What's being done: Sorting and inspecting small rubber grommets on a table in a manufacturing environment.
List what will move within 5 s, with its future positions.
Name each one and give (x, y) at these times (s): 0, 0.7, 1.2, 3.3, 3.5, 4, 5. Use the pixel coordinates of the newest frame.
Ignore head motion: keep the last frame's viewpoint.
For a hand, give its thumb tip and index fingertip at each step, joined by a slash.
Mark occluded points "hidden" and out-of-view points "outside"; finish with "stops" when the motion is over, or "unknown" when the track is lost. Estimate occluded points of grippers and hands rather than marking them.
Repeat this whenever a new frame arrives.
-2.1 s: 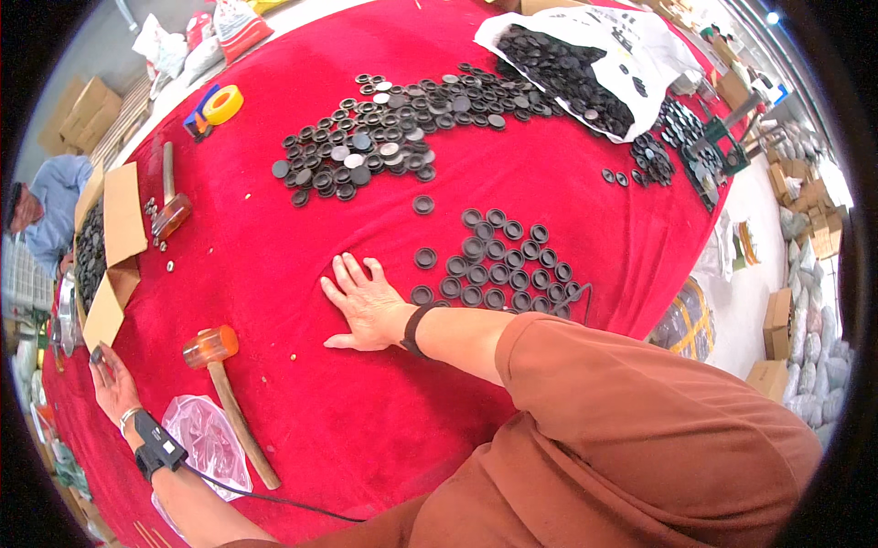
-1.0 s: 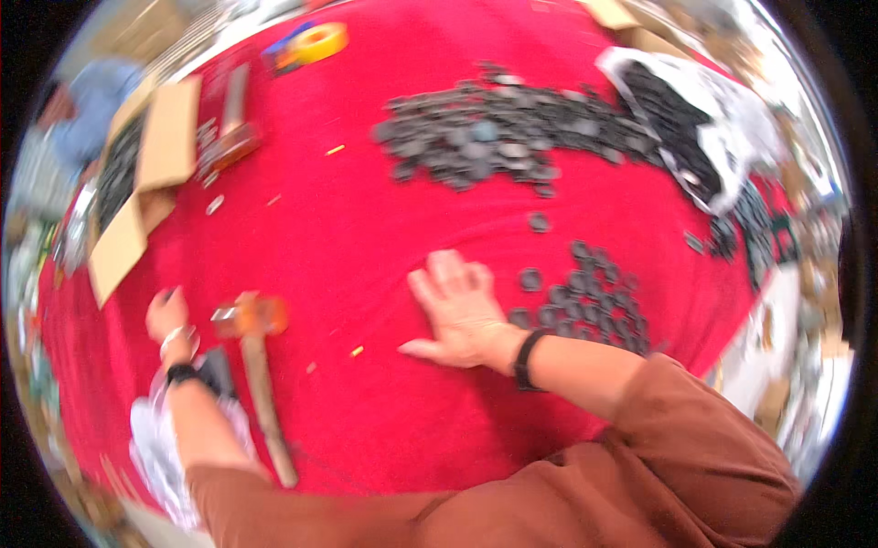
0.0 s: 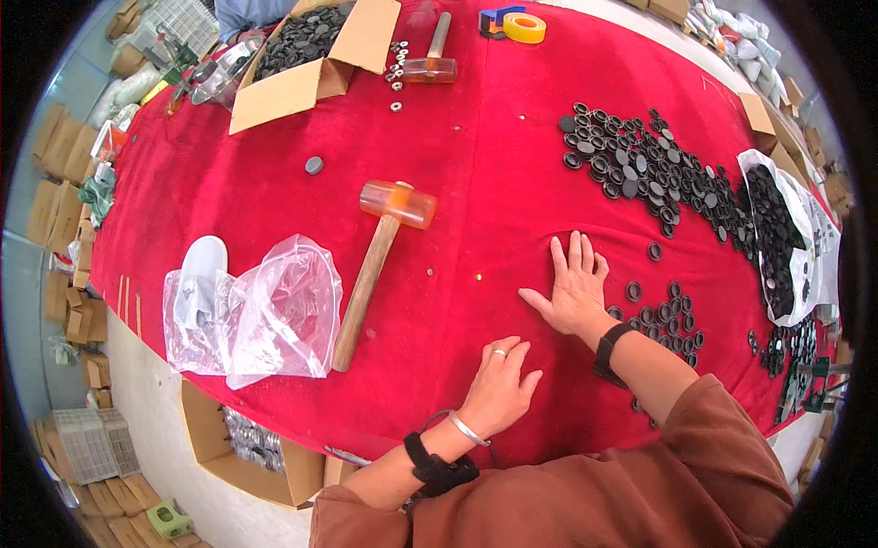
left hand: (536, 375)/(526, 343) (530, 362)/(510, 327) (526, 358)/(506, 323) (526, 354)/(506, 319) (530, 364)/(510, 329) (531, 360)/(508, 325) (526, 362)/(515, 333)
right hand: (526, 293)/(560, 239) (528, 279)/(554, 237) (578, 391)/(585, 385) unknown

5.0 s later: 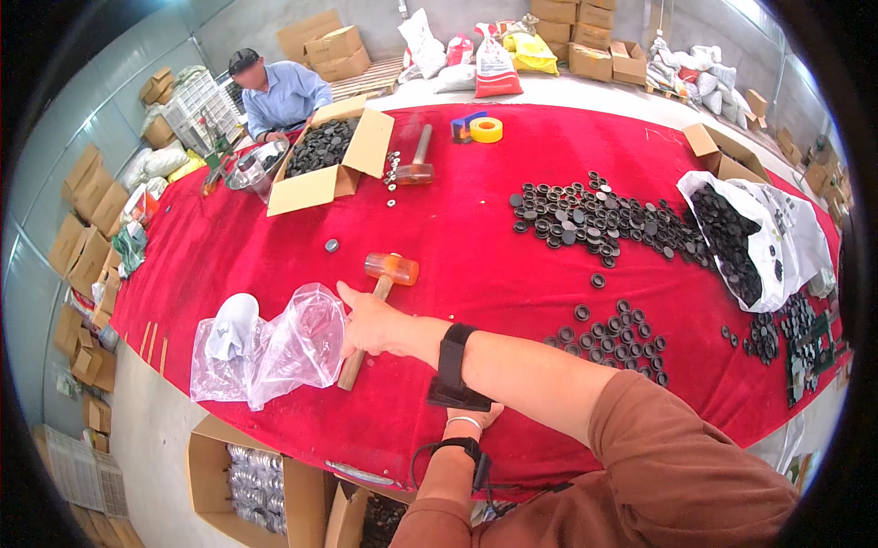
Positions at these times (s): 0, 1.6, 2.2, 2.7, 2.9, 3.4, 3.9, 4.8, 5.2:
right hand: (344, 353)/(345, 285) (387, 379)/(390, 325) (390, 380)/(398, 329) (390, 372)/(403, 332) (385, 371)/(393, 348) (416, 381)/(430, 382) (602, 428)/(605, 442) (716, 314)/(719, 292) (569, 222)/(573, 191)

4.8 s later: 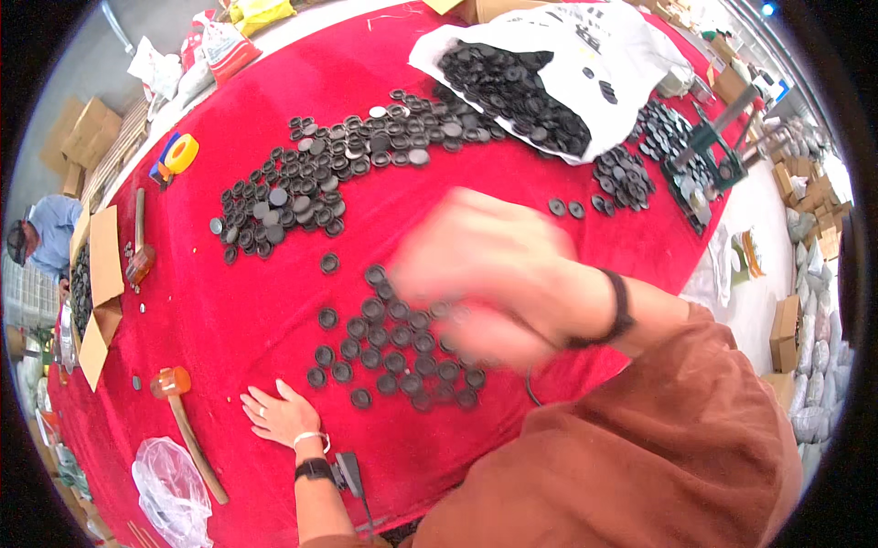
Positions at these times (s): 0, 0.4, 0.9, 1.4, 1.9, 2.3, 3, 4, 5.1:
right hand: (440, 334)/(421, 295) (270, 213)/(264, 169) (353, 257)/(349, 234) (227, 265)/(220, 232) (228, 261)/(214, 235) (229, 256)/(223, 252) (243, 262)/(235, 258) (275, 368)/(291, 368) (266, 328)/(263, 307)

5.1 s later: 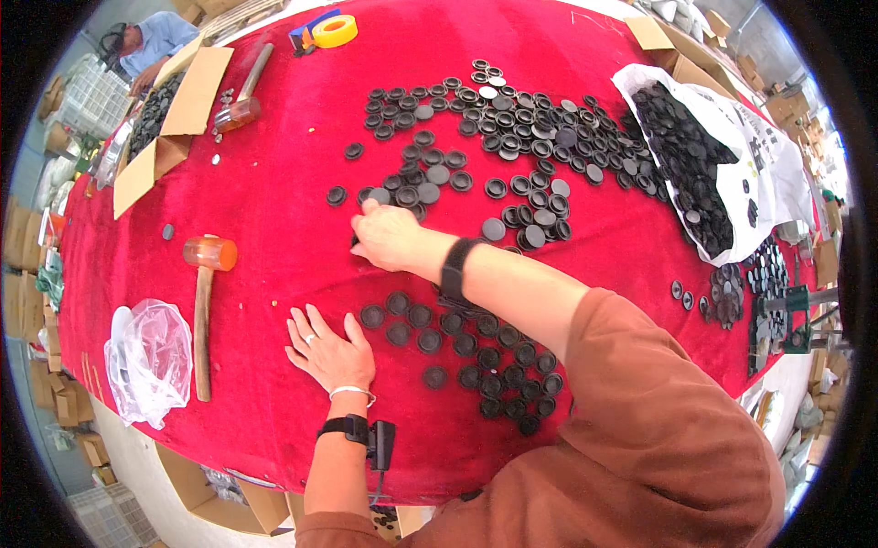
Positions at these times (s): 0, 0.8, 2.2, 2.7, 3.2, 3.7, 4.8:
right hand: (357, 248)/(364, 225) (376, 213)/(370, 226) (396, 410)/(400, 399) (487, 294)/(495, 287) (534, 302)/(550, 289) (512, 310)/(511, 303) (561, 247)/(553, 243)

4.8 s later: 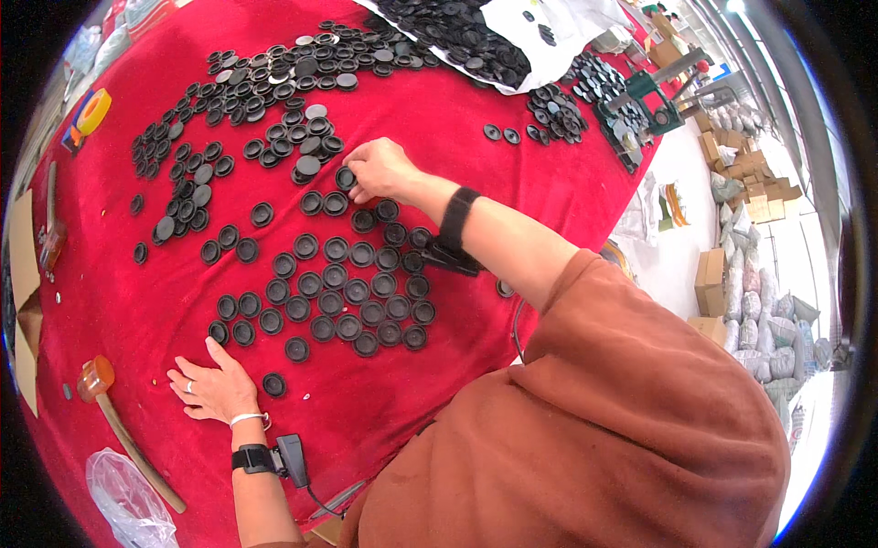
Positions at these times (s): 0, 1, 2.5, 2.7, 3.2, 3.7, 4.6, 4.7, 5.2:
black round rubber grommet: (347, 178) (371, 160) hidden hidden hidden hidden hidden hidden hidden
right hand: (348, 163)/(342, 166) (342, 215)/(338, 186) (261, 260)/(250, 221) (229, 277)/(212, 235) (210, 264)/(194, 223) (193, 291)/(174, 257) (208, 315)/(186, 282) (198, 312)/(179, 282) (141, 268)/(128, 233)

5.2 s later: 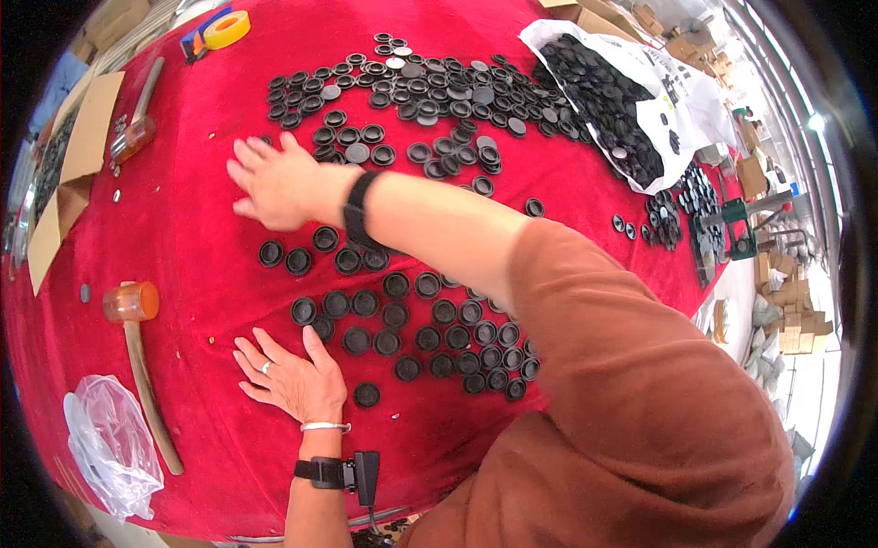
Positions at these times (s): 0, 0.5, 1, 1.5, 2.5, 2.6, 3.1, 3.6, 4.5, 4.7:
right hand: (242, 217)/(237, 173) (310, 214)/(306, 182) (405, 207)/(402, 202) (361, 196)/(361, 188) (362, 151)/(367, 146) (368, 146)/(372, 142) (358, 172)/(353, 134) (338, 196)/(332, 147) (279, 282)/(264, 236) (311, 323)/(285, 282)

